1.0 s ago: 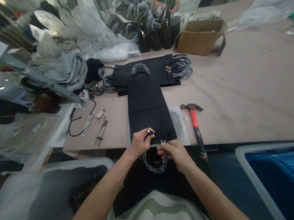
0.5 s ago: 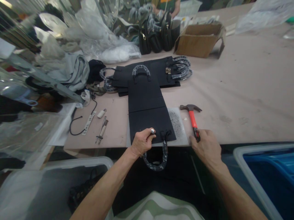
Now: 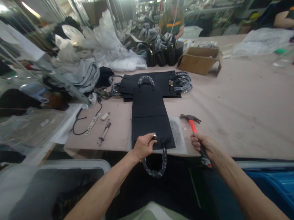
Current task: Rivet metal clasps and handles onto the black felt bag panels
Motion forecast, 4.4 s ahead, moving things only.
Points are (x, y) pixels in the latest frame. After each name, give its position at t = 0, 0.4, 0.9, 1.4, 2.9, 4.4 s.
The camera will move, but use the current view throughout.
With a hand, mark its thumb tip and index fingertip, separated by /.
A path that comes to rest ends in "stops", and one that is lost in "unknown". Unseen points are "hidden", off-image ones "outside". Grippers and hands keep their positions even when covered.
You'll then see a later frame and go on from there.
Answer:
red-handled claw hammer: (196, 134) (184, 139) (205, 131) (195, 142) (197, 137) (197, 137)
flat dark metal punch: (154, 137) (155, 137) (154, 136) (154, 137) (119, 122) (118, 127)
thin metal punch: (105, 134) (105, 134) (105, 134) (105, 134) hidden (109, 121)
left hand: (155, 139)/(157, 139) (154, 139)/(157, 138) (155, 139)/(156, 139) (155, 140)/(156, 139) (119, 125)/(119, 126) (110, 125)/(107, 125)
right hand: (191, 134)/(193, 136) (188, 143)/(194, 151) (197, 144)/(202, 152) (199, 151)/(203, 161) (161, 144)/(164, 132) (159, 140)/(162, 130)

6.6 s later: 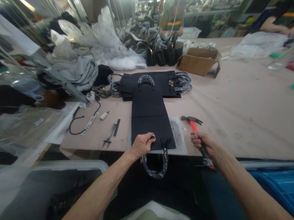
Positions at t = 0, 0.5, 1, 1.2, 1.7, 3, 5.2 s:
red-handled claw hammer: (197, 136) (186, 137) (187, 145) (187, 147) (196, 132) (197, 139) (197, 139)
black bag panel with handles: (149, 116) (149, 116) (149, 116) (149, 116) (149, 116) (149, 116) (12, 207)
thin metal punch: (153, 137) (153, 137) (153, 138) (153, 138) (154, 138) (112, 125) (118, 124)
left hand: (154, 138)/(156, 140) (153, 139)/(156, 141) (154, 139)/(155, 141) (153, 140)/(155, 141) (155, 140)/(157, 141) (115, 125)/(113, 123) outside
right hand: (191, 131)/(193, 135) (185, 145)/(188, 153) unknown

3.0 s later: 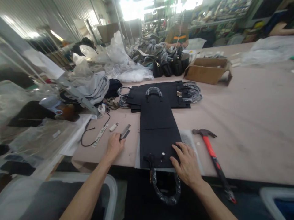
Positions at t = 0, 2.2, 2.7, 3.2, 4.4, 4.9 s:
black bag panel with handles: (158, 126) outside outside hidden hidden hidden
black bag panel with handles and clasp: (166, 92) (166, 92) (166, 92) (166, 92) (161, 98) (174, 120)
thin metal punch: (120, 138) (126, 138) stops
left hand: (123, 139)/(122, 136) outside unknown

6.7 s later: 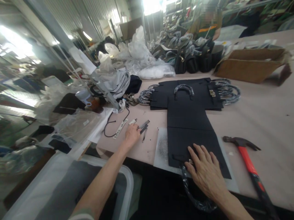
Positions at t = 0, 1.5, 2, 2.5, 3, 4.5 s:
white-wrapped two-prong punch: (142, 126) (163, 144) (163, 146) (166, 146) (166, 141) (167, 147)
left hand: (139, 129)/(139, 129) (169, 148)/(168, 144) (171, 150)/(170, 147) (174, 151)/(173, 149) (176, 147)/(174, 145) (175, 153)/(175, 152)
right hand: (189, 159)/(189, 147) (209, 166)/(207, 159) (214, 189)/(218, 182) (188, 173)/(190, 180) (182, 169)/(181, 168) (185, 177)/(183, 177)

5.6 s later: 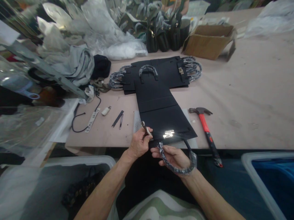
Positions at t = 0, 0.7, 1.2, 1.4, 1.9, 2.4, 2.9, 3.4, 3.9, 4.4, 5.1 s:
red-handled claw hammer: (207, 131) (208, 132) (214, 143) (228, 147) (246, 141) (284, 146) (215, 133) (210, 135) stops
white-wrapped two-prong punch: (147, 130) (153, 135) (154, 133) (153, 133) (153, 133) (153, 133) (152, 133) (146, 132) (158, 119) (158, 116) (159, 119)
left hand: (150, 135)/(153, 131) (153, 139)/(157, 137) (153, 139)/(156, 138) (153, 140)/(156, 138) (153, 140)/(155, 138) (153, 139)/(156, 138) (153, 139)/(156, 137) (151, 136)/(152, 133) (168, 123)/(167, 122) (165, 119)/(166, 120) (167, 123)/(168, 123)
right hand: (162, 146)/(156, 149) (202, 139)/(205, 137) (206, 139)/(209, 140) (213, 135)/(215, 135) (229, 157)/(225, 162) (224, 156)/(218, 164) (215, 133)/(214, 139) (186, 134)/(188, 134) (176, 132)/(177, 135) (178, 138)/(175, 138) (174, 134)/(171, 136)

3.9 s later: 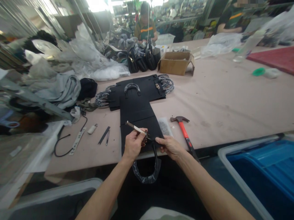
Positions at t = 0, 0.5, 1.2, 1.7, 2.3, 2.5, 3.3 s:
white-wrapped two-prong punch: (137, 129) (138, 126) (139, 129) (142, 130) (145, 130) (146, 131) (154, 138)
left hand: (145, 131)/(146, 130) (143, 128)/(145, 129) (145, 131)/(147, 131) (147, 134)/(150, 132) (149, 134)/(152, 132) (150, 136)/(152, 134) (155, 143)/(157, 140)
right hand: (154, 138)/(157, 141) (154, 143)/(154, 144) (152, 140)/(152, 143) (154, 148)/(154, 147) (155, 147)/(156, 146) (155, 147)/(156, 147) (188, 143)/(190, 142)

